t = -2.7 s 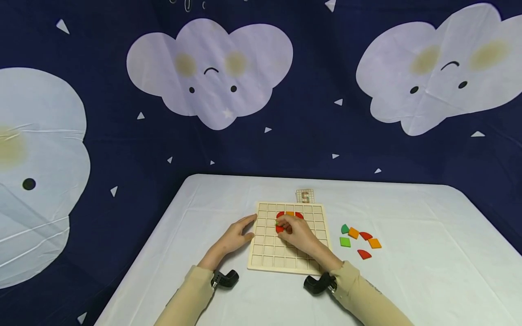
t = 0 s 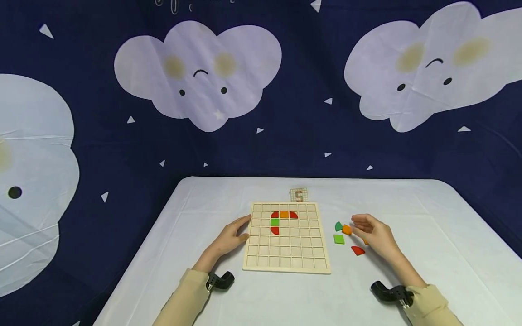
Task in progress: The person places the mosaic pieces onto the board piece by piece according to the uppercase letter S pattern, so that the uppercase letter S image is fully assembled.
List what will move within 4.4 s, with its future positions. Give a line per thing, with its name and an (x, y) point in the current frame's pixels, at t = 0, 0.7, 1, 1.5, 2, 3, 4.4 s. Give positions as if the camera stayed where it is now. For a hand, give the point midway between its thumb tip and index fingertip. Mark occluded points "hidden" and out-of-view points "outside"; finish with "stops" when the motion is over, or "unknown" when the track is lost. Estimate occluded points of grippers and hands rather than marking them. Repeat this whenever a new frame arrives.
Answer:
orange square tile: (347, 230) (346, 230) (347, 230) (347, 225) (332, 219) (284, 221) (284, 231)
right hand: (353, 224) (350, 229) (351, 229) (350, 225) (333, 218) (285, 221) (283, 230)

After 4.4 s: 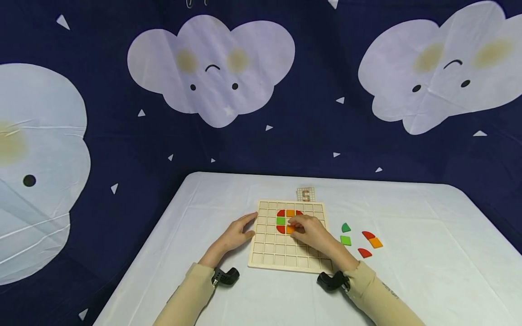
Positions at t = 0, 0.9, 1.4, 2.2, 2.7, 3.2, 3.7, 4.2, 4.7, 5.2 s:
teal quarter-circle tile: (346, 227) (346, 227) (346, 227) (346, 227) (349, 226) (349, 226) (351, 225) (351, 224) (345, 214) (319, 207)
right hand: (290, 229) (317, 209) (348, 210) (347, 225) (350, 225) (347, 225) (350, 223) (352, 222) (345, 213) (319, 206)

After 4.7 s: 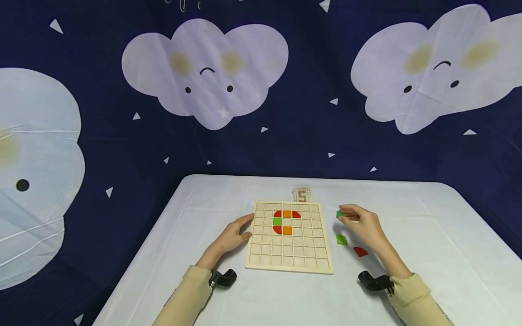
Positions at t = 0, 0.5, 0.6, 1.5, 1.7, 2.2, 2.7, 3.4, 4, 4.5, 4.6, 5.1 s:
teal quarter-circle tile: (340, 214) (315, 207) (308, 209) (297, 224) (297, 227) (296, 230) stops
right hand: (340, 213) (315, 206) (309, 208) (295, 223) (294, 226) (294, 228) (295, 229) (295, 229) (295, 229) (299, 214) (305, 210) (355, 211)

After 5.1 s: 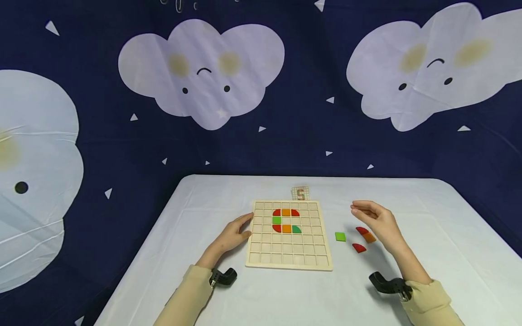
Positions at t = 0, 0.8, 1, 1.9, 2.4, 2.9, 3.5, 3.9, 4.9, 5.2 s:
light green square tile: (340, 236) (340, 236) (340, 236) (340, 236) (326, 228) (299, 231) (298, 236) stops
right hand: (353, 208) (347, 232) (345, 234) (344, 235) (330, 228) (303, 230) (300, 235) (300, 237) (332, 210) (361, 210)

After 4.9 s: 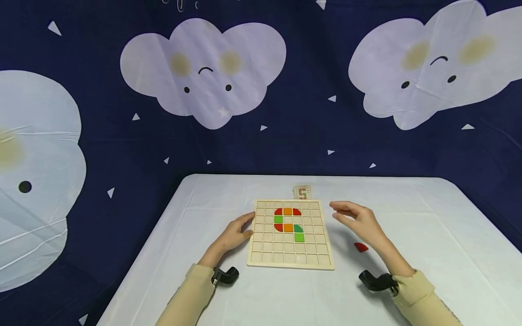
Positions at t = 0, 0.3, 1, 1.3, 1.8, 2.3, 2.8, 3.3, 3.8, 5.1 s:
red quarter-circle tile: hidden (364, 229) (363, 229) (363, 227) (362, 229) (359, 230) (358, 232) (358, 233) (358, 230) (301, 240)
right hand: (334, 210) (363, 209) (364, 227) (362, 226) (360, 227) (357, 228) (357, 231) (356, 234) (355, 231) (299, 241)

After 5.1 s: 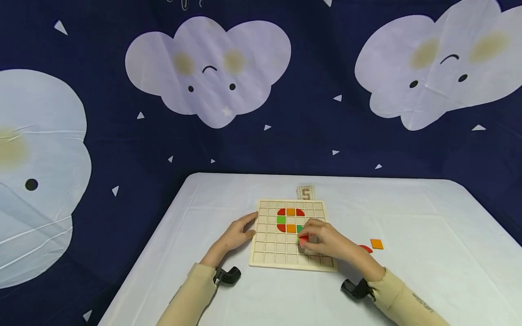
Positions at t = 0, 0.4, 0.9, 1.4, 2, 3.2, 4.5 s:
right hand: (301, 242) (299, 248) (299, 248) (299, 246) (322, 219) (379, 232) (379, 243)

